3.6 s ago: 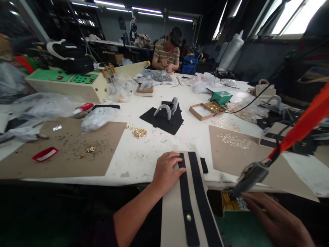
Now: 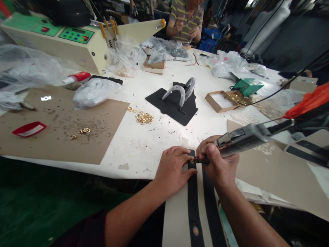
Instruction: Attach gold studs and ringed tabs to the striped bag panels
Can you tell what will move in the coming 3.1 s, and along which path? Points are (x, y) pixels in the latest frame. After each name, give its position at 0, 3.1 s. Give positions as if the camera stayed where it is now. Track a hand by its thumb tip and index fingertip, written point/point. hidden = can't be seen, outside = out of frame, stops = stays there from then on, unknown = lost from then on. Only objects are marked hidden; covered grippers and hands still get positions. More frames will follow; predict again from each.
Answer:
electric screwdriver with orange strap: (239, 141) (272, 199)
left hand: (195, 172)/(195, 160) (196, 199)/(191, 186)

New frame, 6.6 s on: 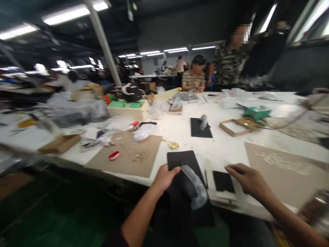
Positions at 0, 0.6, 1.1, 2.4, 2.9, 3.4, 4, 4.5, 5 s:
black and striped bag panel with wrapped handle: (189, 189) (193, 181) (193, 180) (191, 179) (191, 178) (191, 179) (191, 179) (192, 183) outside
small gold ringed tab: hidden (219, 175) (221, 175) (221, 178) (220, 177) (219, 178) (220, 179) (220, 177) (229, 180)
left hand: (185, 169)/(184, 166) (184, 164)/(181, 162) (183, 164)/(181, 163) (184, 165)/(181, 163) (184, 165)/(181, 163) (183, 164)/(181, 163) (183, 165)/(181, 163) (182, 166)/(180, 164) (210, 239)/(215, 217)
right hand: (231, 169)/(231, 172) (221, 175)/(218, 175) (226, 174)/(220, 173) (223, 177)/(219, 176) (224, 177)/(219, 177) (221, 176)/(219, 177) (222, 177)/(218, 175) (224, 178)/(220, 173) outside/(211, 228)

